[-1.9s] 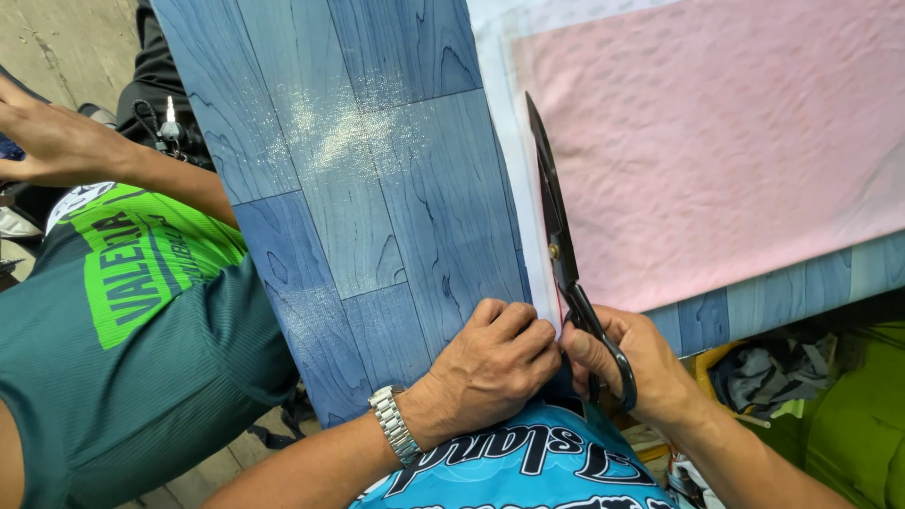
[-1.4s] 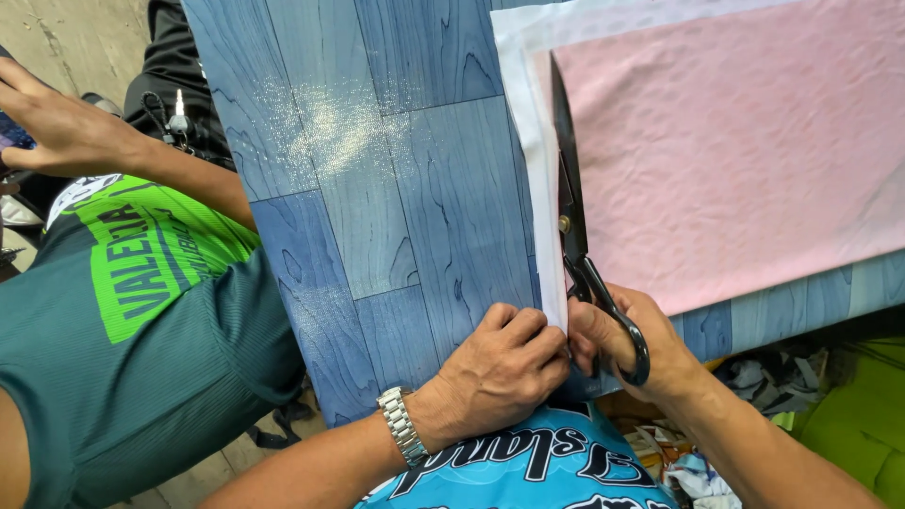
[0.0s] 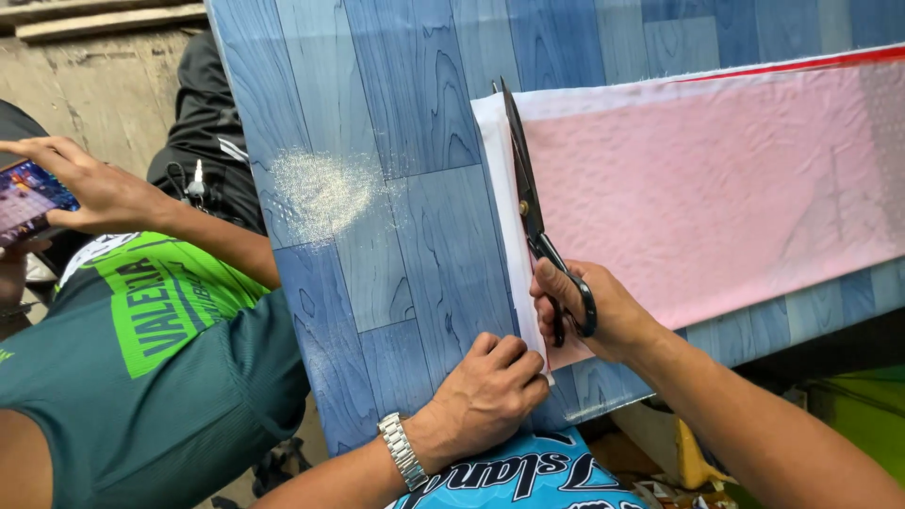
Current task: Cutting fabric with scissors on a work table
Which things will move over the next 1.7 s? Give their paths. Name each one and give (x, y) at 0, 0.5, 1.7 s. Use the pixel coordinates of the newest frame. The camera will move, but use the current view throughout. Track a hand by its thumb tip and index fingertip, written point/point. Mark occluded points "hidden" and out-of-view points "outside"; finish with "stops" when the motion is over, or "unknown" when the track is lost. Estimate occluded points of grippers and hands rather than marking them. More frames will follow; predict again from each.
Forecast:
large black scissors: (530, 212) (533, 222) outside
white fabric strip: (508, 226) (509, 247) (464, 309)
left hand: (537, 373)/(528, 386) (535, 389)/(537, 394) (445, 318)/(459, 311)
right hand: (540, 260)/(535, 293) (526, 258)/(553, 291) outside

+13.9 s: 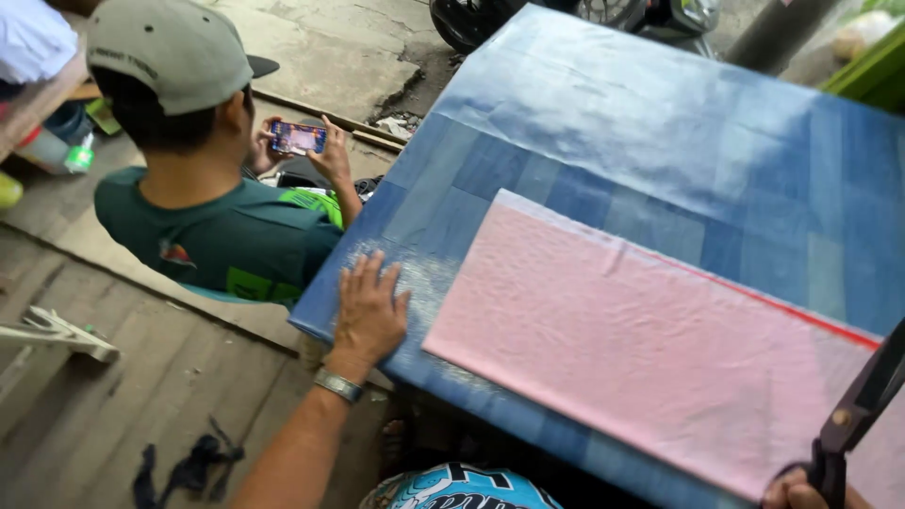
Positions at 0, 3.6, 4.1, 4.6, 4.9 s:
large black scissors: (846, 418) hidden hidden (632, 469) (637, 430)
left hand: (411, 291)/(397, 265) (427, 323)/(436, 315) (374, 295)/(379, 293) (372, 313)/(375, 314) (373, 314)/(377, 313)

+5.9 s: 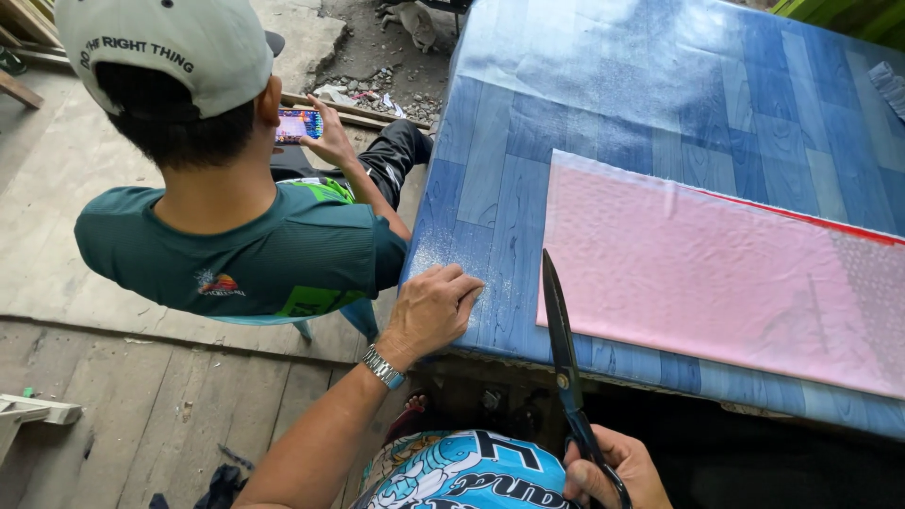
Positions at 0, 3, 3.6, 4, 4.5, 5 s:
large black scissors: (564, 382) (588, 440) (631, 499) (623, 501) (597, 480) (612, 482)
left hand: (479, 290)/(478, 289) outside (489, 337)/(489, 307) outside/(523, 495) outside (491, 328)/(485, 295)
right hand: (566, 457)/(567, 466) (542, 493)/outside outside outside outside outside

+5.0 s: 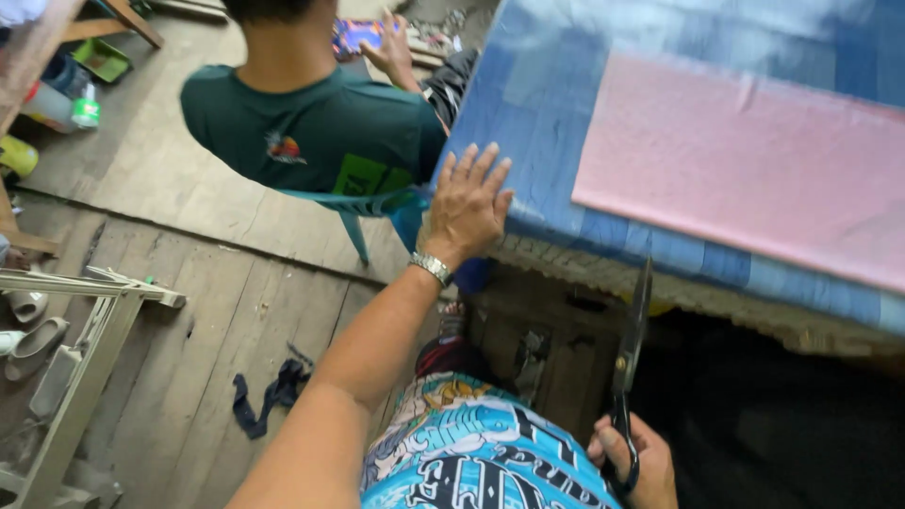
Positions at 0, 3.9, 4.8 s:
large black scissors: (624, 368) (652, 334) (635, 344)
left hand: (511, 192)/(509, 161) (419, 130)/(417, 117) (520, 160)/(509, 125)
right hand: (601, 425)/(596, 427) (693, 389)/(633, 400) (650, 399)/(610, 403)

